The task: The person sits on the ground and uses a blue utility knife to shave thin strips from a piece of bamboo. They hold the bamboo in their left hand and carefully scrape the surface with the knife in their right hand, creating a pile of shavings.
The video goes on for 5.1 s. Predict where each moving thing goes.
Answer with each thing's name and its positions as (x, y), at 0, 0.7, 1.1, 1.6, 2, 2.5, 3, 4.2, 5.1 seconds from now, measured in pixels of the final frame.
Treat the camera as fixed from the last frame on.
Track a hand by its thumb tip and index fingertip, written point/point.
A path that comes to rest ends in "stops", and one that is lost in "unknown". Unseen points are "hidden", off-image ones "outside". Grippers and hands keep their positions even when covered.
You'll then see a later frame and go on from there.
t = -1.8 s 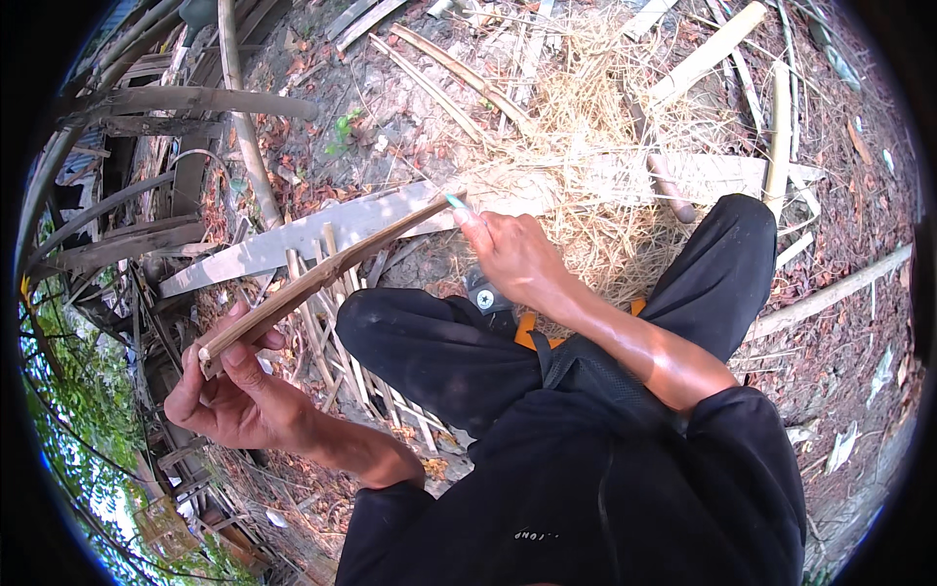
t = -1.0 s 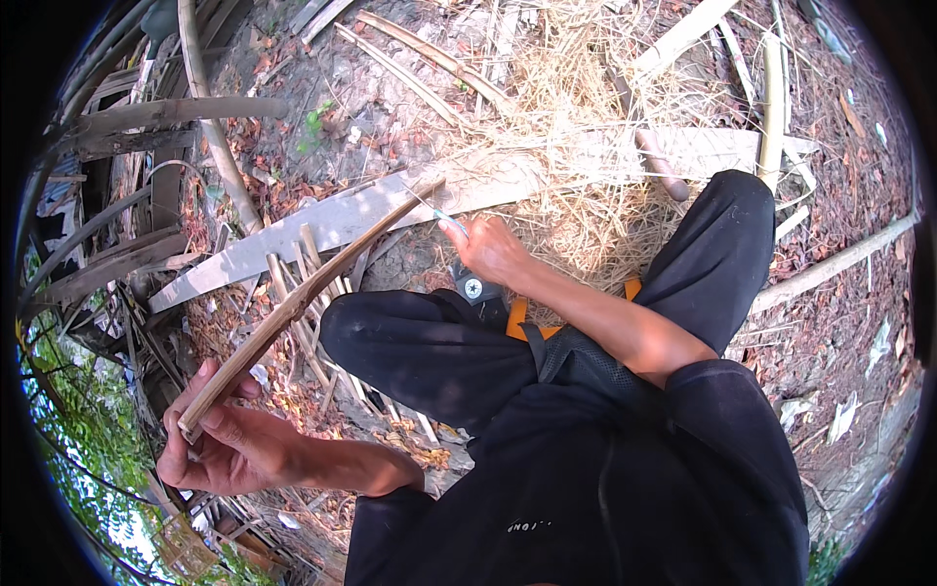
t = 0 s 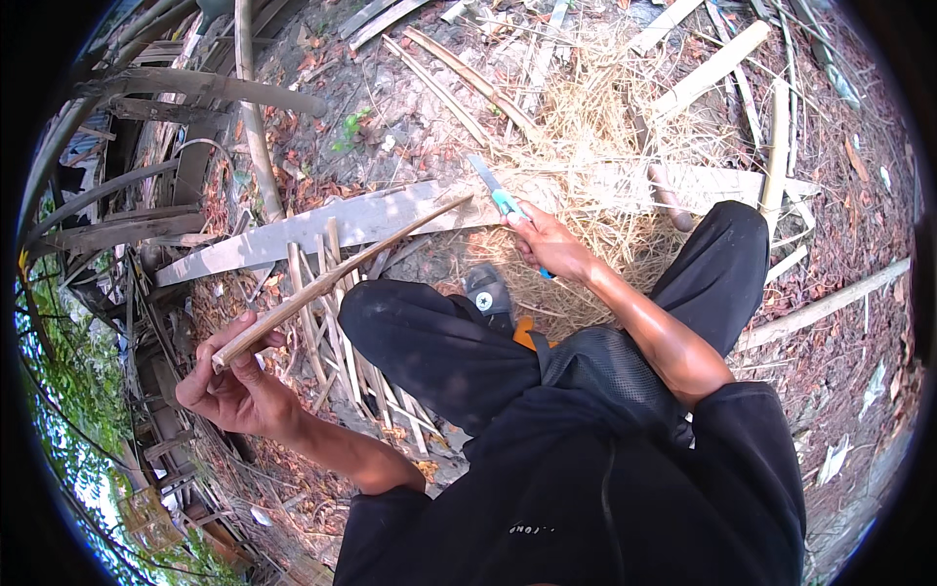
long bamboo strip: (334, 275) (332, 313) (324, 295) (336, 296) (355, 279) (352, 259) (356, 240) (242, 388) (257, 307)
blue utility knife: (502, 201) (458, 249) (408, 255) (499, 224) (458, 237) (484, 224) (486, 217) (326, 380) (430, 267)
left hand: (234, 356)/(205, 354) (253, 388)/(222, 389) (234, 360)/(206, 367) (244, 372)/(213, 373) (270, 363)/(232, 353) (255, 347)/(221, 337) (244, 319)/(220, 321) (174, 395)/(152, 386) (152, 343)/(141, 323)
right hand: (515, 217)/(511, 223) (474, 283)/(479, 267) (435, 278)/(441, 269) (521, 254)/(527, 246) (481, 257)/(491, 256) (491, 240)/(499, 232) (499, 222)/(507, 220) (358, 420)/(379, 406) (438, 301)/(459, 295)

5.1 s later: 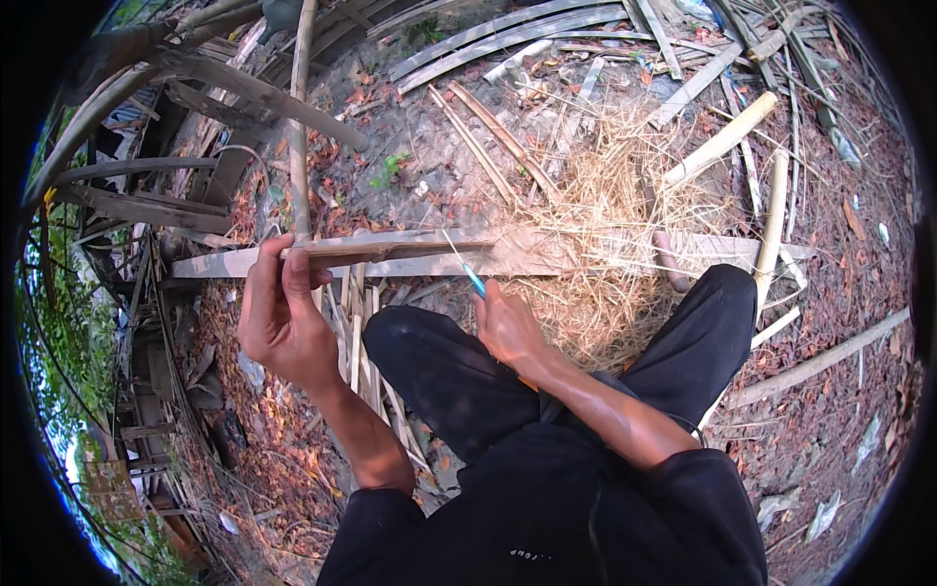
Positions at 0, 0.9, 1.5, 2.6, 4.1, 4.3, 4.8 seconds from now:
long bamboo strip: (388, 251) (436, 225) (458, 227) (474, 230) (441, 197) (417, 217) (405, 256)
blue utility knife: (473, 277) (510, 262) (523, 261) (521, 269) (532, 259) (523, 241) (439, 276)
left hand: (292, 254)/(283, 239) (343, 220)/(334, 206) (362, 220)/(351, 207) (381, 226)/(379, 205) (346, 194)/(341, 186) (332, 220)/(325, 213) (321, 272)/(303, 236)
right hand: (476, 302)/(491, 302) (506, 271)/(518, 275) (529, 272)/(534, 275) (518, 290)/(530, 286) (526, 262)/(536, 267) (522, 251)/(532, 255) (454, 317)/(473, 309)

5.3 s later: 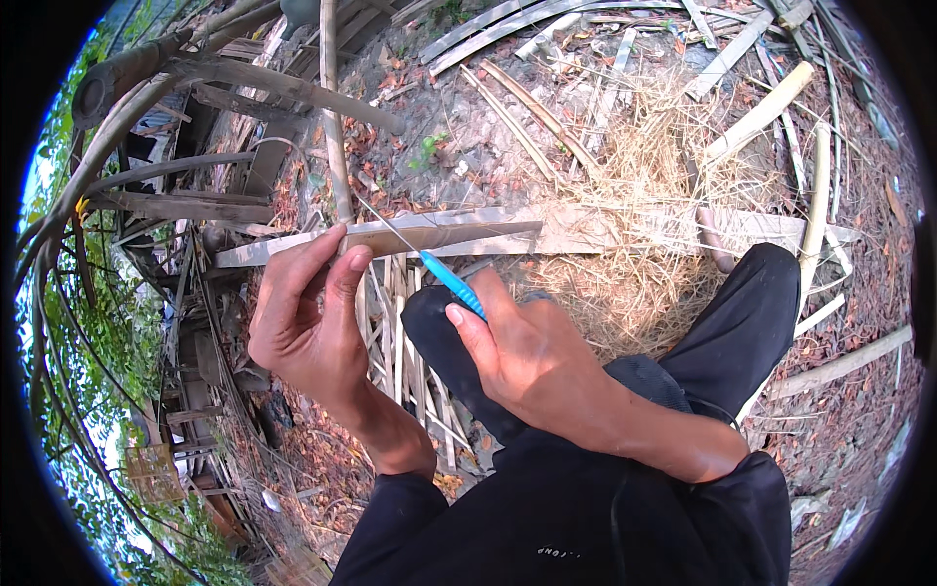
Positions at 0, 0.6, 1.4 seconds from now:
long bamboo strip: (427, 237) (456, 227) (539, 224)
blue utility knife: (441, 272) (441, 293) (584, 263)
left hand: (355, 247)/(329, 228) (377, 247)/(351, 220) (422, 230)/(406, 201)
right hand: (465, 316)/(488, 304) (471, 355)/(494, 330) (580, 279)/(590, 279)

